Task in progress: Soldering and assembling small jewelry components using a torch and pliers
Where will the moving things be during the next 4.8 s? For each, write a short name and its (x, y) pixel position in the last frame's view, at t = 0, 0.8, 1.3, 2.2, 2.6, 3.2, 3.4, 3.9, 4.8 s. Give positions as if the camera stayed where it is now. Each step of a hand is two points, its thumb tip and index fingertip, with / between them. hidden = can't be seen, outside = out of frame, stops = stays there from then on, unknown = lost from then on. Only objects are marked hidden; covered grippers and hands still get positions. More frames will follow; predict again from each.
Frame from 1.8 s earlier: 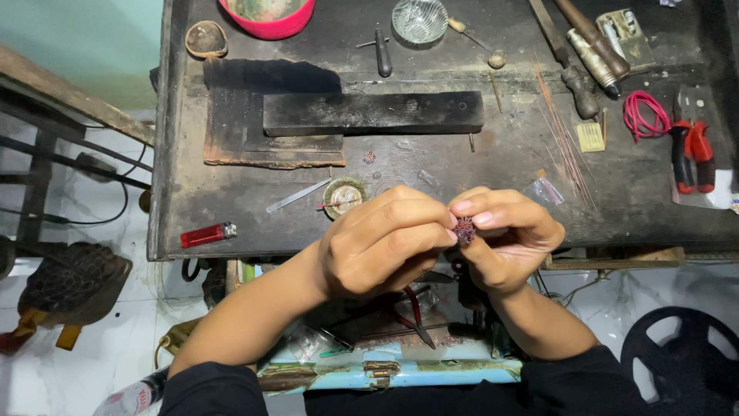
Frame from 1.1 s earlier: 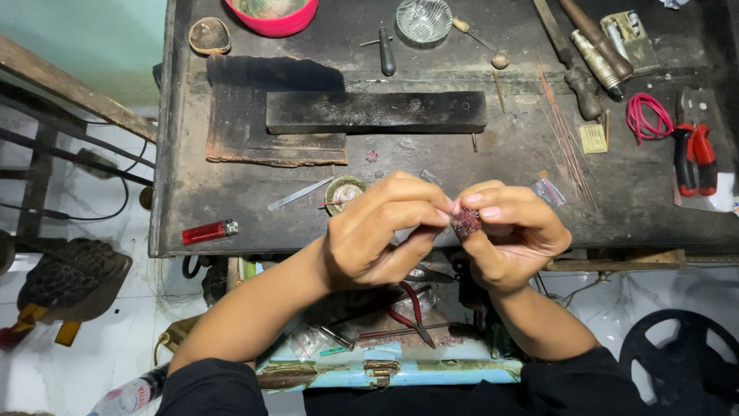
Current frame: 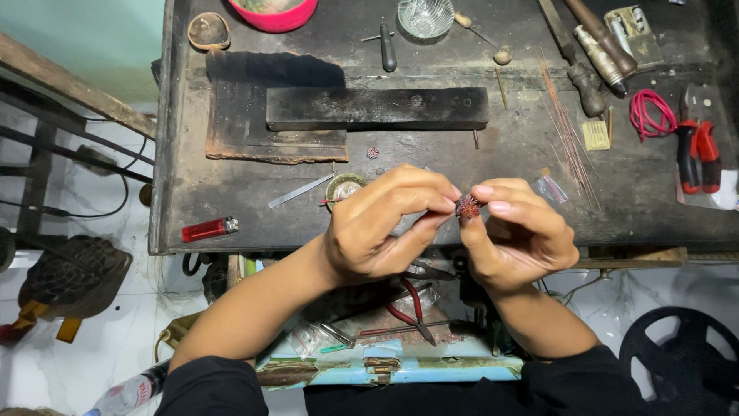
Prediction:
small copper filigree jewelry piece: (468, 207) (460, 199) (471, 201) (460, 212) (463, 215) (471, 224) (469, 228) stops
small green ceramic bowl: (346, 193) (349, 195) (350, 195) (395, 211) (394, 212) (404, 206) hidden hidden hidden
thin red-handled applicator stick: (330, 202) hidden hidden (387, 214) (385, 215) hidden hidden hidden hidden
left hand: (447, 212)/(452, 209) (429, 198)/(432, 185) (372, 226)/(354, 176) (401, 234)/(381, 189) (386, 218)/(371, 188) (414, 240)/(414, 229) (449, 248)/(452, 241) (457, 246)/(460, 238) (446, 246)/(465, 227)
right hand: (459, 212)/(496, 213) (452, 208)/(473, 186) (469, 224)/(484, 188) (447, 231)/(496, 193) (452, 234)/(500, 195) (464, 229)/(493, 220) (460, 240)/(487, 232) (456, 243)/(484, 234) (457, 241)/(478, 236)

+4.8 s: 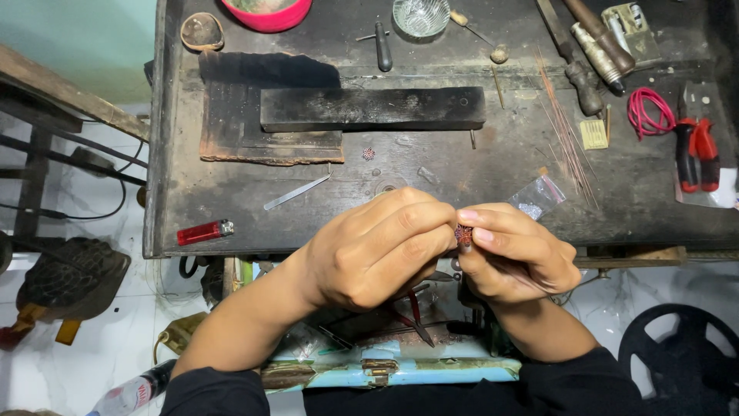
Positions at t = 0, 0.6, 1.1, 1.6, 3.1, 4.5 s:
small copper filigree jewelry piece: (463, 236) (464, 234) (462, 234) (462, 232) (469, 234) (475, 227)
left hand: (442, 252)/(462, 231) (443, 254)/(459, 232) (436, 260)/(460, 230) (442, 245)/(462, 228) (445, 247)/(453, 238) (452, 242)/(453, 223)
right hand: (454, 243)/(476, 238) (453, 241)/(474, 236) (451, 243)/(473, 236) (453, 240)/(474, 233) (462, 236)/(496, 232) (474, 232)/(492, 218)

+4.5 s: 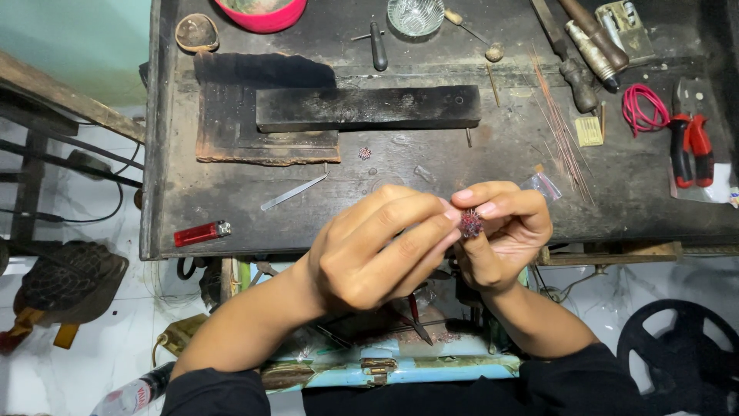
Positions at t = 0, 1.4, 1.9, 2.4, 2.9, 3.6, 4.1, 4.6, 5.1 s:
small copper filigree jewelry piece: (470, 223) (444, 188) (433, 185) (429, 190) (427, 191) (426, 192) (422, 201) (417, 221) (412, 228)
thin red-handled applicator stick: hidden (378, 213) (372, 209) (375, 210) (376, 211) (377, 217) (377, 217) (380, 230) (385, 233)
left hand: (447, 238)/(447, 219) (357, 220)/(361, 218) (351, 217)/(354, 216) (357, 214)/(360, 213) (361, 217)/(364, 215) (363, 218)/(366, 219) (361, 218)/(363, 221) (355, 234)/(357, 234) (362, 238)/(362, 237)
right hand: (470, 229)/(488, 215) (443, 198)/(452, 180) (431, 196)/(443, 181) (428, 201)/(445, 182) (428, 202)/(438, 186) (429, 202)/(437, 189) (425, 207)/(433, 197) (422, 224)/(428, 219) (418, 227)/(416, 224)

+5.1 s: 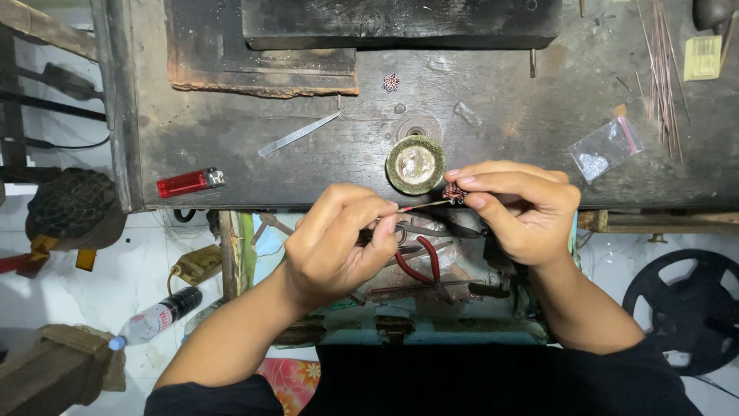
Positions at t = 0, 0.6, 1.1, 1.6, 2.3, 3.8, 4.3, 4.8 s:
small copper filigree jewelry piece: (454, 193) (453, 196) (453, 194) (450, 195) (449, 195) (475, 146) (471, 147) (468, 149)
thin red-handled applicator stick: (423, 206) (426, 205) (426, 206) (428, 206) (427, 206) (409, 170) stops
left hand: (391, 213)/(391, 209) (395, 211)/(396, 211) (395, 211)/(398, 214) (394, 212)/(398, 218) (391, 214)/(397, 218) (387, 172)/(390, 175) stops
right hand: (462, 193)/(459, 187) (462, 195)/(456, 191) (462, 193)/(456, 189) (462, 196)/(454, 192) (462, 196)/(454, 190) (477, 154)/(485, 138) (475, 159)/(487, 137) (470, 158)/(479, 142)

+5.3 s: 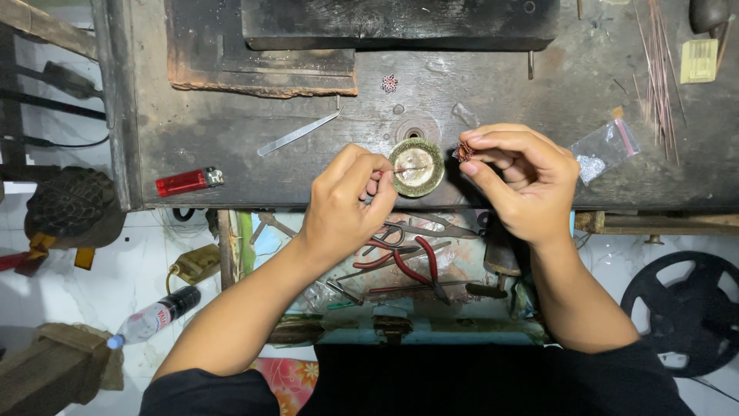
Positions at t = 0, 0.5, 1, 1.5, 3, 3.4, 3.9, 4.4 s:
small copper filigree jewelry piece: (463, 151) (460, 154) (458, 154) (457, 156) (448, 182) (448, 181) (447, 180) (464, 153)
thin red-handled applicator stick: (408, 170) (407, 164) (407, 166) (406, 176) (418, 193) (419, 195) (417, 192) (405, 167)
left hand: (386, 172)/(389, 175) (383, 168)/(386, 170) (385, 170)/(387, 170) (385, 175)/(388, 179) (389, 200)/(391, 201) (392, 203)/(397, 204) (386, 204)/(394, 204) (383, 169)/(384, 171)
right hand: (464, 161)/(474, 145) (459, 163)/(470, 148) (457, 164)/(468, 149) (458, 166)/(467, 150) (447, 192)/(455, 178) (448, 189)/(457, 176) (448, 188)/(458, 175) (466, 162)/(476, 148)

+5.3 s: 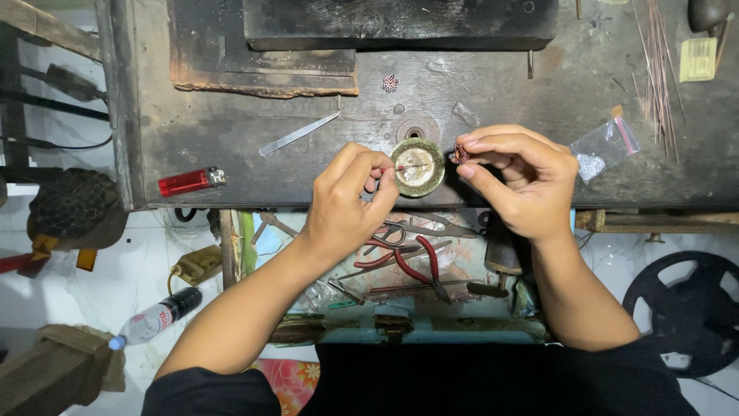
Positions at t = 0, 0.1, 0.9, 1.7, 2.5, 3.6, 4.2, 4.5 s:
small copper filigree jewelry piece: (460, 154) (460, 155) (453, 175) (453, 178) (451, 178) (452, 180) (456, 165) (463, 159)
thin red-handled applicator stick: (410, 166) (410, 168) (420, 188) (422, 188) (422, 188) (422, 189) (402, 180) (410, 169)
left hand: (386, 169)/(389, 172) (386, 170)/(390, 173) (396, 196)/(396, 194) (395, 193)/(397, 194) (391, 196)/(398, 198) (394, 201)/(401, 202) (383, 181)/(386, 181) (388, 170)/(387, 172)
right hand: (460, 165)/(471, 148) (459, 165)/(470, 147) (453, 185)/(464, 168) (453, 188)/(465, 174) (452, 187)/(464, 172) (450, 189)/(461, 177) (458, 173)/(470, 160) (464, 168)/(477, 153)

